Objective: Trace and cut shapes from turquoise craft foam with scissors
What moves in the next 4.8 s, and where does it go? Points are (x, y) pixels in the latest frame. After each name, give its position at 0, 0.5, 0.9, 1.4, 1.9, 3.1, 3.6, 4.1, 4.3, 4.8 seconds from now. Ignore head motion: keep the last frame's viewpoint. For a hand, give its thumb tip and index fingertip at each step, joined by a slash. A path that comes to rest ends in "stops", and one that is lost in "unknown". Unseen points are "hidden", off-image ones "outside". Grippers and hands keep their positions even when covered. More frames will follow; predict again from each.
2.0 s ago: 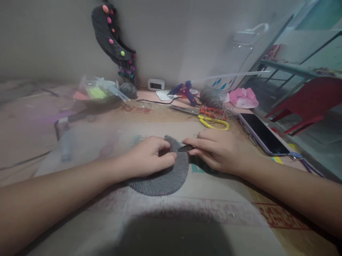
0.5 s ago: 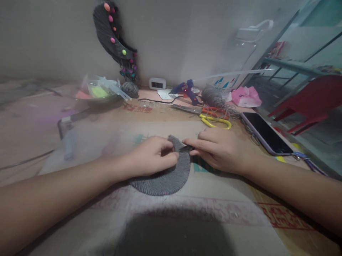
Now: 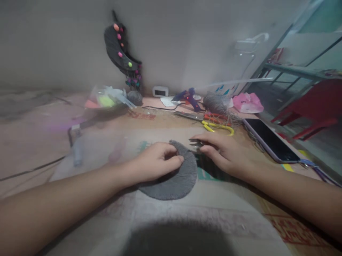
grey yarn-wrapped crescent: (182, 178) (187, 164) (185, 162) (186, 154) (171, 119) (105, 88) (114, 99) stops
small pink thread snips: (198, 144) (198, 140) (216, 131) (211, 118) (190, 113) (198, 121) (194, 125) (201, 128) (203, 129) (211, 135)
left hand: (183, 160)/(174, 169) (186, 145)/(179, 158) (185, 153)/(179, 158) (181, 158)/(178, 154) (167, 130)/(165, 136) (99, 91)/(102, 94) (120, 114)/(120, 117) (102, 170)/(107, 141) (102, 149)/(101, 130) (92, 148)/(94, 151)
right hand: (199, 147)/(190, 143) (188, 150)/(193, 154) (189, 145)/(193, 149) (191, 136)/(197, 144) (184, 123)/(187, 135) (181, 131)/(181, 138) (183, 129)/(178, 129) (199, 130)/(194, 123) (180, 137)/(176, 128) (171, 138)/(168, 126)

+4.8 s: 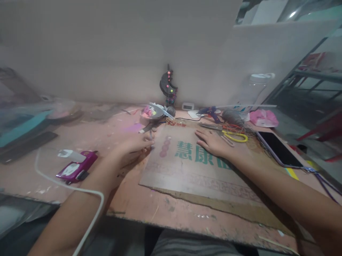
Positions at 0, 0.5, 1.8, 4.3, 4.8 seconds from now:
printed cardboard mat with translucent cover: (206, 162) (206, 162) (222, 159) (227, 147) (226, 151)
left hand: (156, 142)/(152, 144) (152, 139)/(149, 137) (173, 143)/(177, 142) unknown
right hand: (198, 141)/(194, 133) (194, 146)/(191, 141) (191, 183)/(180, 158) (207, 159)/(191, 138) (204, 164)/(187, 140)

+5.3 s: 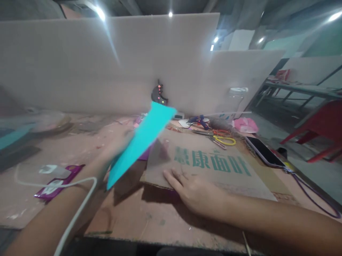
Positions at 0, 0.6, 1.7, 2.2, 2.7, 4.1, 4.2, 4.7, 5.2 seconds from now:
large purple foam sheet: (144, 154) (139, 148) hidden hidden hidden hidden hidden hidden hidden
turquoise foam sheet: (143, 140) (203, 162) (204, 158) (200, 167) (214, 160) (201, 164) (199, 164) (201, 164) (206, 153)
left hand: (139, 133)/(142, 136) (137, 142)/(134, 137) (159, 131)/(157, 130) unknown
right hand: (180, 192)/(165, 173) (180, 222)/(171, 176) (185, 186)/(178, 172) (195, 181)/(185, 163) (185, 180)/(174, 158) (212, 159)/(209, 149) (213, 157)/(211, 149) (213, 157)/(214, 141) (224, 142)/(224, 144)

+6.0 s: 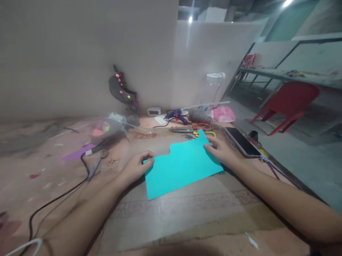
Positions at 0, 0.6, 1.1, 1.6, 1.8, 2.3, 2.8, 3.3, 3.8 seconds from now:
turquoise foam sheet: (183, 166) (186, 175) (186, 175) (186, 175) (186, 175) (183, 176) (186, 184) (184, 177) (184, 177)
lavender pen: (95, 168) (95, 168) (126, 172) (158, 176) (173, 178) (213, 149) (201, 147) (202, 157) (188, 182)
left hand: (155, 158)/(155, 161) (154, 168)/(160, 165) unknown
right hand: (203, 143)/(200, 139) (212, 140)/(223, 147) (206, 140)/(218, 148) (210, 139)/(213, 145) (194, 177)/(185, 167) (194, 150)/(203, 152) (178, 149)/(184, 153) (176, 155)/(180, 157) unknown

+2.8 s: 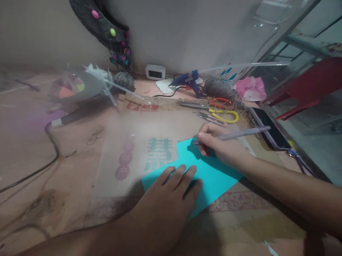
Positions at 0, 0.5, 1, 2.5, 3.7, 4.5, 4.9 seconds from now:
turquoise foam sheet: (195, 178) (197, 173) (197, 173) (197, 173) (197, 173) (197, 173) (200, 170)
lavender pen: (232, 135) (226, 147) (198, 176) (192, 171) (192, 172) (196, 166) (234, 143)
left hand: (192, 205)/(199, 183) (194, 199)/(204, 184) (203, 216)/(206, 203) (197, 207)/(199, 208) (197, 202)/(198, 205) (205, 204)/(202, 187) (197, 214)/(202, 185)
right hand: (194, 134)/(201, 140) (188, 142)/(193, 144) unknown

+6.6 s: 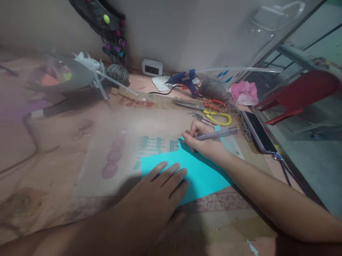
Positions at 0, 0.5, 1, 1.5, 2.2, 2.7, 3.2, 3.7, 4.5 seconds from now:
lavender pen: (211, 135) (213, 133) (214, 132) (215, 133) (216, 133) (225, 133) (223, 135) (223, 134) (219, 134)
right hand: (182, 134)/(193, 138) (188, 137)/(199, 140) (187, 132)/(197, 136) (190, 131)/(199, 135) (189, 136)/(199, 140) (193, 129)/(202, 132) (195, 132)/(206, 136) (196, 132)/(205, 136) (193, 134)/(203, 138)

